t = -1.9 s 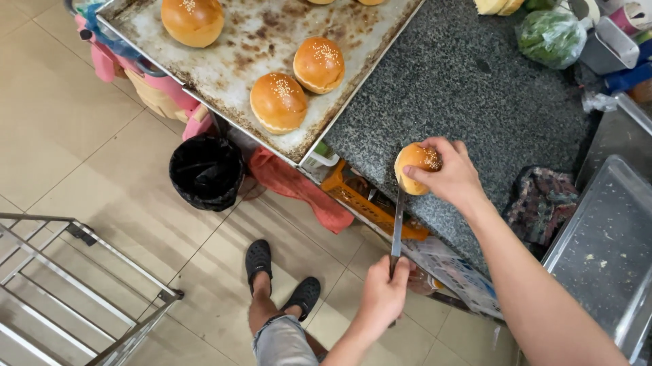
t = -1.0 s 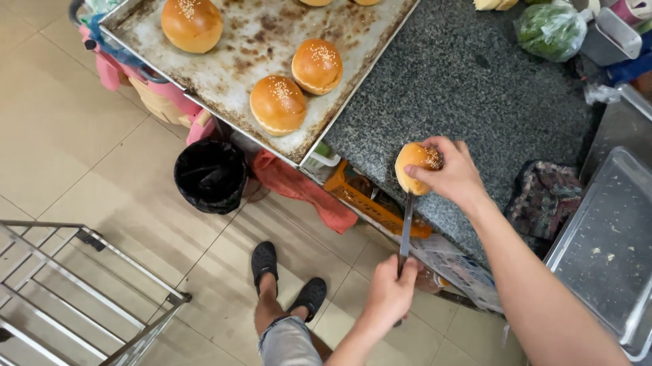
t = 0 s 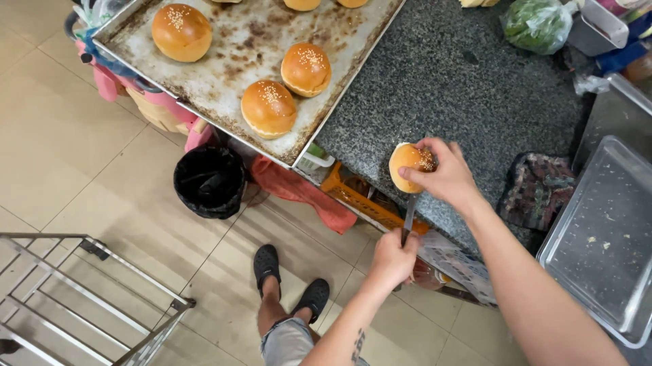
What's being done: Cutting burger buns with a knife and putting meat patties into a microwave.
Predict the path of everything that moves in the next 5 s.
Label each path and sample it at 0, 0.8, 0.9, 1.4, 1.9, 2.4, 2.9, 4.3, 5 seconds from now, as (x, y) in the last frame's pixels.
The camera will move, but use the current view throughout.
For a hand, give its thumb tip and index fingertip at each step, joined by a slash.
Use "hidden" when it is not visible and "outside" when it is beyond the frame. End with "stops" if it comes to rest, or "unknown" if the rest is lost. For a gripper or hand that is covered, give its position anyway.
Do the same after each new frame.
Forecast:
long serrated bread knife: (410, 215) (370, 256) (358, 231) (340, 137) (320, 96) (299, 85) (275, 96) (360, 116) (362, 80)
sesame burger bun: (412, 167) (443, 164) (440, 156) (428, 120) (399, 87) outside stops
sesame burger bun: (181, 33) (181, 33) (181, 33) (181, 33) (181, 33) (181, 33) (318, 93) (385, 63) (355, 34)
left hand: (415, 236)/(415, 247) (365, 299)/(368, 303) (355, 278)/(360, 285) (339, 192)/(348, 198) (320, 145)/(328, 153) (304, 131)/(314, 137) (287, 143)/(299, 148) (360, 146)/(370, 156) (365, 109)/(377, 119)
right hand: (401, 174)/(419, 147) (431, 174)/(453, 132) (426, 179)/(451, 129) (418, 141)/(443, 96) (390, 109)/(412, 65) (360, 74)/(371, 29) (325, 130)/(302, 88) (388, 107)/(398, 68) (372, 73)/(385, 41)

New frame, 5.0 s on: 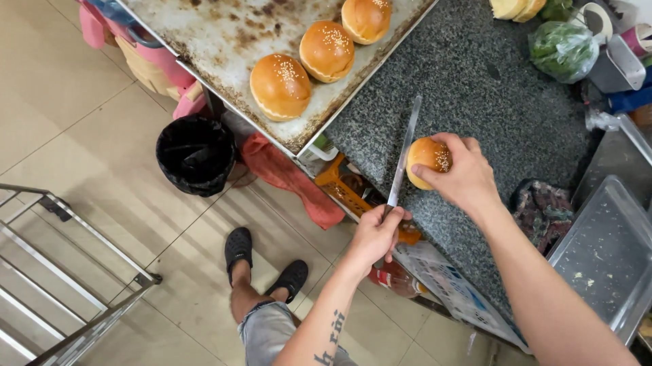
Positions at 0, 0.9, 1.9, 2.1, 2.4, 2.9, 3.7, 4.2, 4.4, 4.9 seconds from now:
long serrated bread knife: (400, 173) (404, 171) (411, 191) (410, 215) (413, 201) (415, 238) (428, 243) (423, 264) (422, 259) (432, 254)
sesame burger bun: (428, 163) (427, 163) (437, 176) (440, 179) (441, 181) (448, 195) (455, 208) (455, 211) (448, 214) (459, 213)
left hand: (399, 208)/(408, 220) (401, 209)/(411, 222) (415, 226)/(422, 238) (416, 247)/(422, 258) (418, 240)/(424, 251) (420, 264)/(424, 275) (430, 272)/(426, 288) (426, 290)/(423, 303) (423, 285)/(419, 300) (430, 280)/(426, 292)
right hand: (416, 172)/(435, 139) (418, 172)/(441, 140) (423, 180)/(441, 153) (426, 182)/(444, 154) (424, 184)/(444, 159) (430, 192)/(452, 169) (433, 206)/(455, 184) (434, 206)/(454, 186) (429, 210)/(449, 190) (441, 208)/(457, 189)

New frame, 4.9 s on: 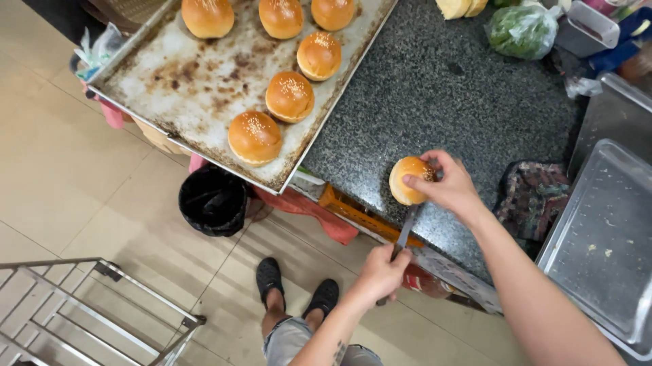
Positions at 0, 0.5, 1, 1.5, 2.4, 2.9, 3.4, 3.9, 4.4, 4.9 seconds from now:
long serrated bread knife: (405, 228) (333, 200) (268, 144) (233, 123) (273, 113) (323, 118) (340, 129) (348, 113) (349, 108) (355, 126)
sesame burger bun: (411, 180) (424, 158) (363, 106) (289, 148) (162, 35) stops
sesame burger bun: (281, 17) (281, 17) (281, 17) (281, 17) (365, 73) (410, 141) (377, 105) (372, 94) stops
left hand: (406, 253)/(405, 266) (330, 241)/(339, 246) (281, 187)/(294, 192) (243, 164)/(260, 170) (278, 152)/(291, 160) (316, 158)/(324, 169) (340, 165)/(350, 174) (350, 144)/(362, 154) (353, 141)/(364, 151) (361, 158)/(371, 169)
right hand: (406, 180)/(424, 159) (408, 182)/(433, 133) (356, 131)/(375, 77) (288, 171)/(287, 118) (357, 88)/(370, 48) (400, 153)/(415, 118) (376, 117)/(394, 78) (360, 103)/(374, 70) stops

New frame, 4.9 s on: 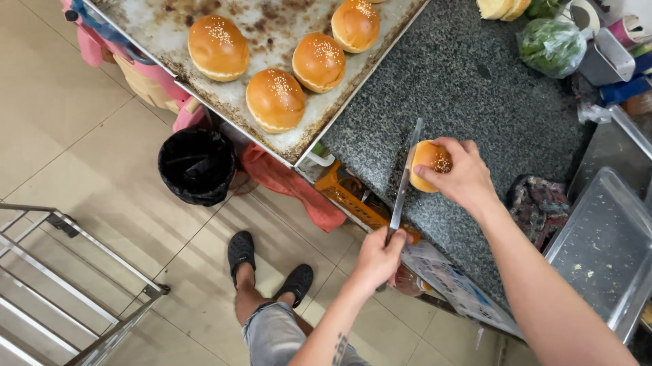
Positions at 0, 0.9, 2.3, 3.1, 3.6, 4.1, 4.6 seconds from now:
long serrated bread knife: (401, 193) (401, 223) (406, 235) (408, 251) (408, 260) (348, 229) (323, 196)
sesame burger bun: (430, 166) (433, 189) (426, 200) (435, 216) (441, 214) (457, 215) (447, 189)
left hand: (403, 231)/(409, 242) (402, 257)/(407, 270) (407, 265)/(405, 279) (410, 279)/(409, 291) (408, 287)/(404, 302) (335, 271)/(340, 279) (319, 245)/(327, 248)
right hand: (418, 173)/(436, 142) (418, 191)/(441, 164) (412, 203)/(437, 180) (412, 212)/(433, 191) (419, 206)/(437, 188) (414, 227)/(451, 186) (409, 199)/(446, 159)

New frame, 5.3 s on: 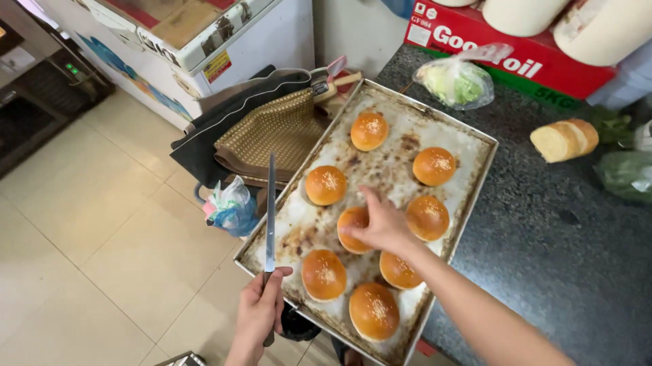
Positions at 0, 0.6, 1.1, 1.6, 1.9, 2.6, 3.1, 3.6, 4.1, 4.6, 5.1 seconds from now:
long serrated bread knife: (271, 229) (283, 223) (329, 218) (353, 240) (366, 229) (350, 221) (346, 220) (351, 228) (358, 235) (357, 251) (357, 277)
sesame burger bun: (354, 230) (221, 117) stops
sesame burger bun: (326, 185) (348, 181) (413, 252) (380, 230) (356, 221) (322, 209) (319, 203) (328, 213) (339, 217) (333, 220) (336, 226)
left hand: (277, 272)/(291, 273) (286, 269)/(301, 272) (320, 261)/(329, 269) (346, 278)/(357, 285) (363, 270)/(376, 278) (350, 256)/(366, 267) (347, 257)/(361, 267) (353, 266)/(366, 277) (360, 272)/(372, 285) (358, 288)/(369, 301) (358, 307)/(369, 321)
right hand: (344, 234)/(360, 184) (355, 205)/(359, 162) (411, 261)/(437, 230) (406, 232)/(439, 205) (381, 226)/(402, 190) (365, 213)/(384, 179) (362, 210)/(379, 177) (366, 217)/(384, 186) (376, 220)/(394, 190) (369, 223)/(388, 194) (371, 227)/(391, 202)

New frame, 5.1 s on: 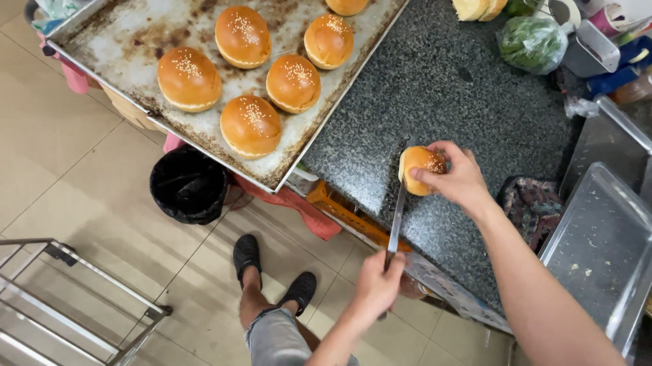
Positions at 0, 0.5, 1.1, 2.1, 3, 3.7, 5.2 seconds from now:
long serrated bread knife: (396, 224) (402, 234) (410, 213) (406, 241) (336, 228) (319, 170) (379, 159)
sesame burger bun: (421, 170) (427, 180) (427, 177) (433, 185) (435, 194) (393, 132) (330, 72)
sesame burger bun: (346, 5) (346, 5) (346, 5) (346, 5) (346, 5) (346, 5) (430, 206)
left hand: (401, 251)/(408, 263) (409, 258)/(414, 270) (415, 244)/(420, 255) (407, 268)/(408, 279) (327, 277)/(332, 282) (321, 213)/(327, 216) (363, 195)/(365, 205)
right hand: (413, 175)/(429, 151) (415, 180)/(431, 157) (412, 181)/(427, 159) (417, 185)/(431, 166) (408, 205)/(438, 167) (370, 148)/(393, 111) (426, 224)/(417, 194)

